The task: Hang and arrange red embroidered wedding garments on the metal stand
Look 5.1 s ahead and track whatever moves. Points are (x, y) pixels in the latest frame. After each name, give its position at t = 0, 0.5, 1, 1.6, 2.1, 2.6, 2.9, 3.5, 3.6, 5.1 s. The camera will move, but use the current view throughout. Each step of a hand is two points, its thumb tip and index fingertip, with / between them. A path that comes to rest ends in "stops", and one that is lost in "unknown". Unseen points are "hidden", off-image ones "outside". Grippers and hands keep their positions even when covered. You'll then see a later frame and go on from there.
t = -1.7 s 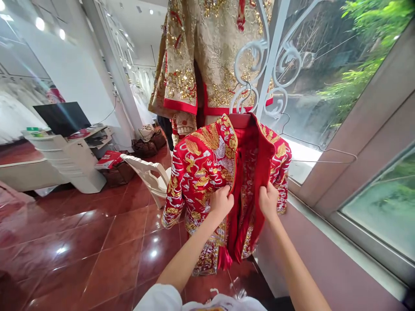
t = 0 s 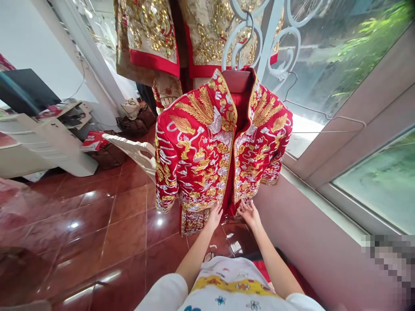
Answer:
red and gold embroidered jacket set on hanger: (226, 147) (226, 143) (228, 144) (232, 150) (232, 147) (225, 147) (225, 148) (225, 153) (226, 156) (228, 161)
left hand: (220, 202)/(220, 202) (227, 219)/(224, 217) (234, 226)/(229, 213) (235, 231)/(231, 219) (233, 233)/(223, 217) (230, 231)/(225, 216) (229, 231)/(225, 220) (230, 221)/(226, 217) (230, 220)/(225, 216) (185, 109)/(172, 103)
right hand: (249, 199)/(247, 203) (243, 216)/(243, 215) (242, 228)/(244, 218) (242, 235)/(248, 221) (240, 229)/(246, 216) (242, 236)/(240, 252) (230, 233)/(234, 242) (231, 199)/(233, 204) (231, 189)/(232, 194) unknown

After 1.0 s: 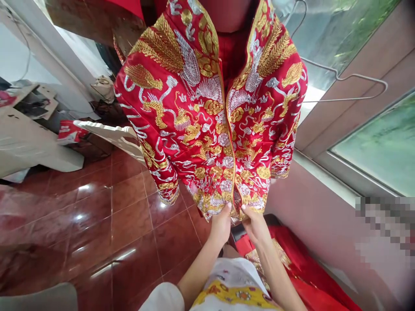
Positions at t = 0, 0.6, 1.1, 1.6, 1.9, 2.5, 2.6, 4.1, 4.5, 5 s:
red and gold embroidered jacket set on hanger: (220, 117) (225, 123) (225, 119) (217, 120) (217, 122) (218, 129) (219, 132) (221, 132) (217, 127) (236, 126)
left hand: (233, 204)/(227, 192) (234, 209)/(230, 197) (232, 210)/(221, 196) (229, 209)/(223, 195) (228, 209)/(223, 198) (229, 198)/(224, 195) (228, 197)/(223, 194) (156, 66)/(137, 59) (161, 50)/(153, 61) (179, 56)/(161, 69)
right hand: (241, 205)/(243, 194) (242, 213)/(247, 197) (240, 206)/(245, 192) (241, 212)/(241, 226) (230, 210)/(234, 218) (228, 177)/(230, 182) (227, 167)/(229, 172) unknown

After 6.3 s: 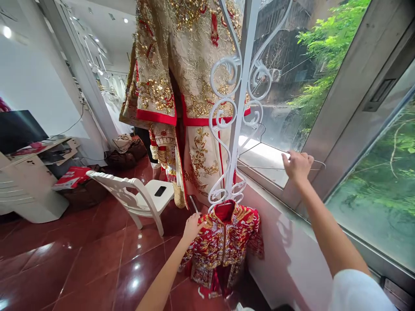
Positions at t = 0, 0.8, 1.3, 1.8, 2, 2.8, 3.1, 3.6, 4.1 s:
white wire hanger: (266, 157) (258, 153) (251, 149) (247, 150) (250, 145) (215, 149) hidden hidden hidden
left hand: (205, 220)/(202, 214) (244, 187)/(236, 171) (198, 172)/(202, 171) (188, 167)/(194, 164) (186, 161)/(192, 158) (234, 206)/(230, 193) outside unknown

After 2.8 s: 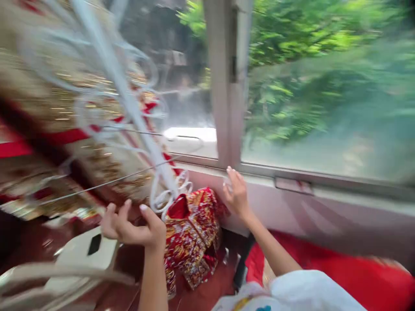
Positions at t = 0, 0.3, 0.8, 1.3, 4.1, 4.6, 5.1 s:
white wire hanger: (110, 160) hidden hidden hidden (130, 156) (122, 158) (127, 158)
red pleated skirt: (331, 276) (331, 276) outside outside (150, 240) (144, 235) (148, 239)
left hand: (170, 202)/(158, 194) (281, 213)/(283, 213) outside outside (20, 198)/(13, 201) outside outside
right hand: (226, 185)/(226, 169) (320, 243)/(319, 231) outside unknown

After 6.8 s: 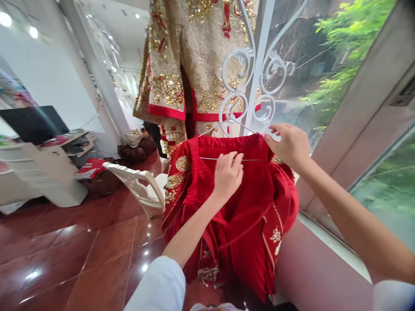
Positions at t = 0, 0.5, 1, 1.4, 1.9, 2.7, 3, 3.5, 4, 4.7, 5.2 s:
red pleated skirt: (233, 216) (240, 209) (235, 216) (229, 210) (233, 202) (230, 202) (230, 199) (235, 193) stops
left hand: (236, 167)/(235, 157) (186, 158)/(183, 172) (223, 156)/(211, 169) (202, 199)/(199, 198) (195, 225)/(199, 237) (219, 224)/(215, 220) (177, 193)/(178, 199) (214, 205)/(214, 206) (216, 227)/(221, 234) (214, 223)/(218, 222) (221, 217)/(215, 218)
right hand: (261, 137)/(263, 135) (247, 133)/(240, 123) (247, 132)/(239, 126) (253, 176)/(262, 163) (266, 216)/(270, 208) (237, 218)/(236, 219) (280, 186)/(284, 183) (238, 204)/(240, 208) (226, 213)/(224, 219) (221, 224)/(219, 225) (220, 227)/(217, 231)

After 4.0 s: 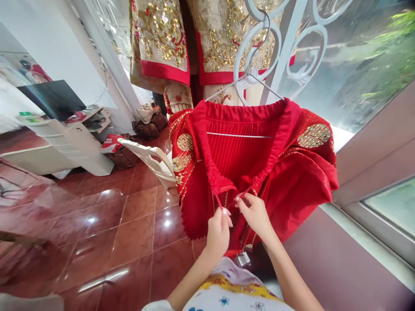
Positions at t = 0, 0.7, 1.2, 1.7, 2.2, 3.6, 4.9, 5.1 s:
red pleated skirt: (250, 177) (250, 179) (250, 178) (249, 178) (247, 178) (247, 183) (249, 190) (248, 190)
left hand: (224, 210)/(230, 216) (222, 208)/(227, 206) (231, 202)/(224, 201) (201, 203)/(197, 199) (205, 207)/(205, 199) (243, 163)/(236, 165) (219, 146)/(223, 148) (225, 128)/(226, 130)
right hand: (236, 197)/(234, 203) (230, 209)/(228, 209) (229, 212)/(226, 214) (224, 212)/(223, 217) (240, 206)/(238, 210) (254, 159)/(252, 160) (278, 150)/(278, 158) (272, 150)/(261, 151)

